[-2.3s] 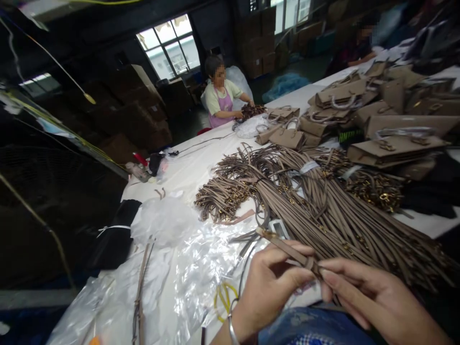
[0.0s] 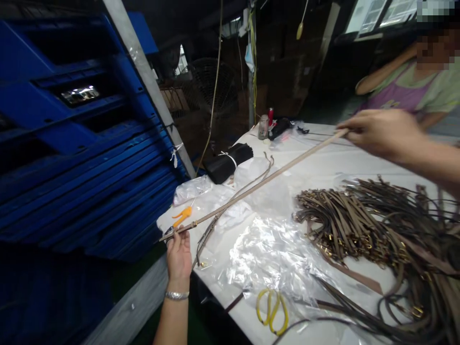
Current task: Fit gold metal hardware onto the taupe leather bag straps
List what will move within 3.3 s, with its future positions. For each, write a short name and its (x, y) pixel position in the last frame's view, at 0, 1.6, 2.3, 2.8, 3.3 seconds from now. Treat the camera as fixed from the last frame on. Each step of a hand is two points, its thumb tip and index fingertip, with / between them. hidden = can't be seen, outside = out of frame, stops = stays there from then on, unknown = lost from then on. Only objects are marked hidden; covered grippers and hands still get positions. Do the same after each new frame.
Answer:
taupe leather strap with gold fittings: (252, 190) (218, 225) stops
left hand: (178, 234)/(179, 229) outside outside unknown

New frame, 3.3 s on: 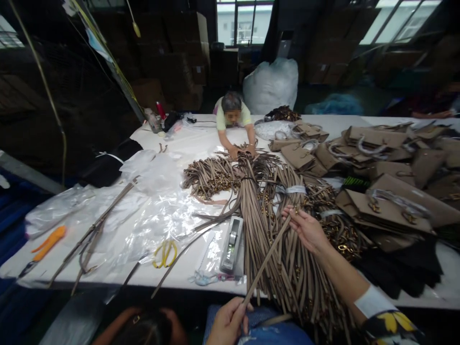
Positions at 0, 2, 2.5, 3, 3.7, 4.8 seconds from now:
long taupe leather strap: (267, 259) (246, 226) (248, 215) (251, 203) (229, 234) (264, 225)
short taupe strap with gold buckle: hidden hidden (216, 174) (221, 177) (194, 214) (254, 234)
left hand: (247, 301)/(253, 313) (241, 215)/(240, 217) (224, 176)/(222, 174) (219, 155)/(224, 160) (204, 194)/(216, 198) (253, 240)/(251, 231)
right hand: (288, 211)/(288, 208) (252, 226)/(249, 241) unknown

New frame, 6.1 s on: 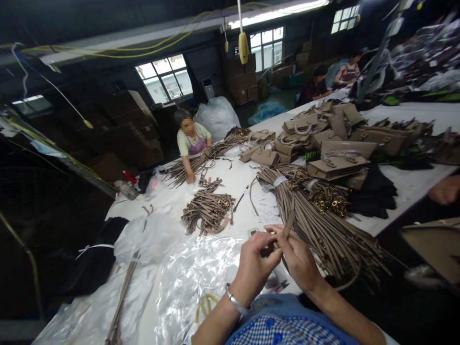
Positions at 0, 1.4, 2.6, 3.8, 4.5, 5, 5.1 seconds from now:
long taupe leather strap: (287, 230) (328, 251) (300, 263) (299, 275) (298, 278) (296, 270) (291, 259)
short taupe strap with gold buckle: (277, 244) (291, 255) (280, 249) (286, 279) (288, 281) (283, 277) (278, 268)
left hand: (282, 249)/(285, 237) (289, 248)/(287, 244) (287, 252)/(284, 249) (293, 284)/(288, 276) (295, 286)/(298, 281) (292, 283)/(290, 273) (288, 273)/(284, 257)
right hand: (279, 233)/(266, 227) (304, 249)/(292, 240) (292, 257)/(277, 246) (300, 269)/(316, 289) (288, 274)/(303, 293) (285, 269)/(295, 278) (281, 267)/(279, 260)

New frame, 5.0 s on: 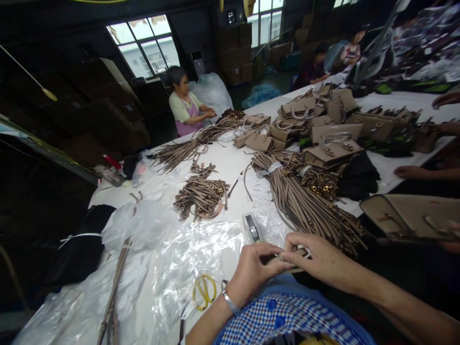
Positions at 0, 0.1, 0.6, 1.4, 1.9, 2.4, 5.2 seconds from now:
long taupe leather strap: (296, 253) (292, 243) (278, 240) (269, 241) (250, 237) (257, 242) (308, 217)
short taupe strap with gold buckle: (283, 261) (279, 253) (287, 246) (296, 244) (279, 238) (282, 246) (298, 226)
left hand: (293, 266)/(289, 256) (290, 257)/(285, 242) (276, 251)/(270, 244) (250, 235)/(248, 225) (270, 241)/(266, 230) (280, 249)/(276, 238) (310, 225)/(302, 222)
right hand: (285, 253)/(295, 261) (282, 251)/(280, 244) (289, 247)/(285, 250) (286, 249)/(276, 231) (281, 245)/(280, 231) (281, 241)/(276, 241) (327, 209)/(317, 208)

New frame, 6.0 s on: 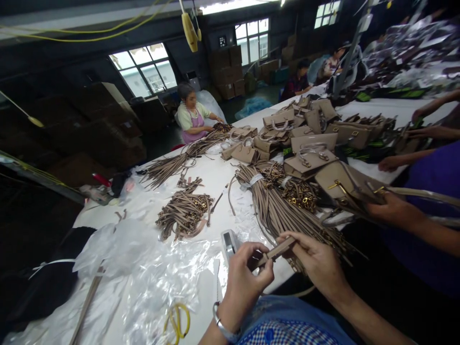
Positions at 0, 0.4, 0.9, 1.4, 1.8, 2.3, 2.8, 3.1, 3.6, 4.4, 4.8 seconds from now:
long taupe leather strap: (277, 251) (290, 245) (295, 248) (297, 246) (303, 249) (300, 258) (299, 271) (296, 251) (293, 258) (289, 265) (289, 270)
short taupe strap with gold buckle: (263, 262) (267, 263) (270, 266) (274, 268) (278, 258) (276, 257) (273, 259) (276, 263) (278, 270) (277, 269) (282, 274)
left hand: (267, 264)/(268, 254) (268, 263)/(267, 259) (272, 262)/(266, 258) (278, 268)/(274, 258) (277, 260)/(278, 256) (280, 262)/(275, 251) (276, 262)/(271, 256) (283, 271)/(274, 254) (285, 279)/(279, 265) (289, 279)/(279, 265) (293, 285)/(287, 272)
right hand: (291, 238)/(284, 235) (294, 237)/(280, 236) (294, 249)/(287, 247) (303, 239)/(292, 240) (288, 253)/(282, 249) (287, 259)/(279, 251) (286, 266)/(272, 254) (284, 259)/(277, 256) (303, 252)/(296, 259) (290, 256)/(297, 266) (286, 267)/(298, 278)

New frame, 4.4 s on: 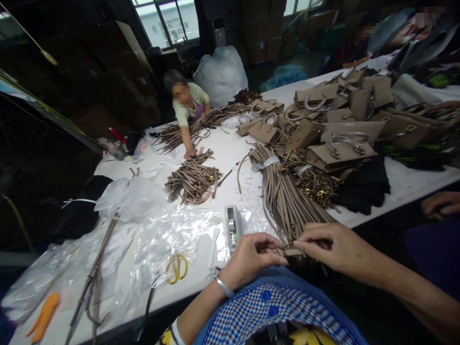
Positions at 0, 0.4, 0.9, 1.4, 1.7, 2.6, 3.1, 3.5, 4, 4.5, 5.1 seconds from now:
long taupe leather strap: (295, 252) (293, 256) (290, 239) (275, 231) (273, 242) (218, 242) (207, 238) (210, 237) (214, 247) (216, 252) (214, 265)
short taupe strap with gold buckle: (281, 253) (284, 258) (280, 254) (279, 246) (263, 248) (227, 254) (218, 244) (220, 244) (217, 255) (217, 261) (210, 271)
left hand: (293, 266)/(284, 250) (295, 272)/(290, 258) (286, 253)/(273, 241) (271, 247)/(265, 247) (262, 254)/(253, 249) (217, 248)/(224, 246) (204, 242)/(212, 235) (208, 241)/(214, 239) (212, 257)/(212, 249) (213, 264)/(213, 253) (202, 269)/(209, 265)
right hand: (298, 245)/(302, 255) (291, 253)/(300, 265) (283, 258)/(274, 228) (277, 259)/(265, 243) (265, 251)/(256, 247) (221, 258)/(225, 242) (219, 244)/(220, 235) (222, 245)/(223, 236) (220, 256)/(219, 243) (219, 256)/(222, 247) (219, 263)/(217, 257)

